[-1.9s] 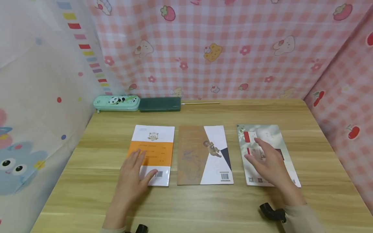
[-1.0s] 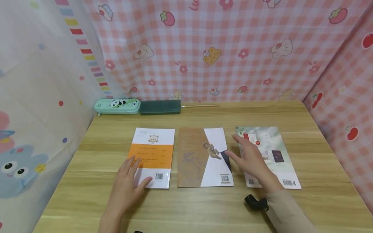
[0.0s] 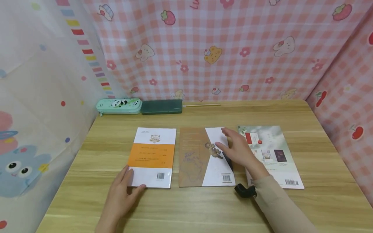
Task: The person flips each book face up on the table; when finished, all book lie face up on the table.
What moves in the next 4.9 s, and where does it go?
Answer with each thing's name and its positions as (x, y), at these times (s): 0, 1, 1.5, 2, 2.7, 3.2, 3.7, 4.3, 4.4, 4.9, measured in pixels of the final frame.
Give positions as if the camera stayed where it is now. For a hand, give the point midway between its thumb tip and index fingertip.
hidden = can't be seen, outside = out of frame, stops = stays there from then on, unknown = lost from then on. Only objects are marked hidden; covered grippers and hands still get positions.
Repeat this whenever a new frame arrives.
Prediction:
left hand: (141, 174) (134, 175) stops
right hand: (216, 135) (204, 132) (198, 130) (193, 130) (184, 130) (178, 131) (173, 132) (172, 131) (171, 130) (170, 127)

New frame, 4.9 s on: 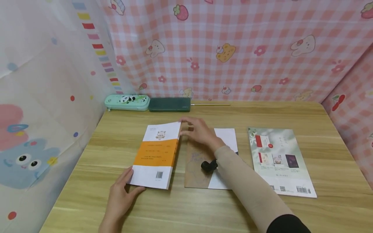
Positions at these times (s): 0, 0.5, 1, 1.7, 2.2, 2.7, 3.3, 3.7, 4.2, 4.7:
orange and white illustrated book: (156, 154) (154, 148) (151, 145) (146, 148) (146, 151) (146, 153) (150, 158) stops
left hand: (140, 175) (136, 172) (134, 174) (126, 173) (122, 172) (121, 172) (124, 173) (122, 166) (119, 155) (122, 156)
right hand: (178, 126) (174, 118) (173, 111) (169, 110) (167, 112) (158, 122) (157, 132) (162, 133) (170, 141) (175, 144)

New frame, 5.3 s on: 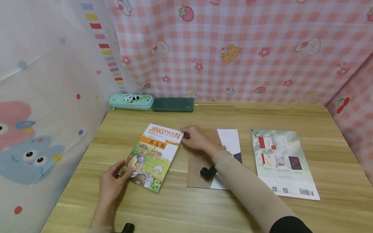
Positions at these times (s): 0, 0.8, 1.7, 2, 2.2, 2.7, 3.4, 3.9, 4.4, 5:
left hand: (131, 162) (135, 169) (147, 157) (163, 156) (173, 159) (187, 163) (195, 170) stops
right hand: (179, 136) (176, 132) (182, 127) (188, 126) (192, 126) (202, 126) (218, 126) (226, 126) (231, 129) (235, 129)

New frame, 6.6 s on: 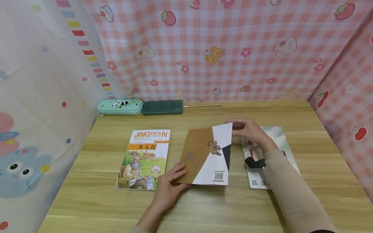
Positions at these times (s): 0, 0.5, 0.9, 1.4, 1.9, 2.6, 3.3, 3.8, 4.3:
brown and white Da Vinci book: (206, 155) (205, 148) (202, 140) (202, 143) (203, 149) (203, 155) stops
left hand: (188, 174) (182, 168) (179, 165) (182, 167) (185, 170) (185, 175) (180, 170) (173, 153) (174, 146)
right hand: (225, 127) (225, 118) (224, 112) (221, 111) (217, 115) (208, 121) (212, 126) (219, 136) (226, 149)

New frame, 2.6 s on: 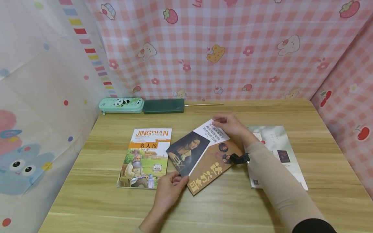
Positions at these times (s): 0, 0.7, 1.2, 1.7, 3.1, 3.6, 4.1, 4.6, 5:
left hand: (186, 174) (182, 169) (175, 152) (175, 145) (185, 165) (187, 172) (186, 168) (199, 162) (211, 162)
right hand: (210, 120) (214, 125) (221, 136) (227, 148) (227, 131) (225, 132) (224, 132) (232, 128) (240, 127)

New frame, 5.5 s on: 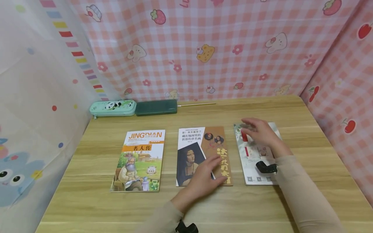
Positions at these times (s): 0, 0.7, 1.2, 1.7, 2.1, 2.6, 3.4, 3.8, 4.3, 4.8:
left hand: (222, 165) (238, 169) (244, 172) stops
right hand: (238, 124) (244, 125) (249, 125) (255, 124) (260, 125) (269, 126) (269, 129) (273, 131) (276, 131) (277, 130)

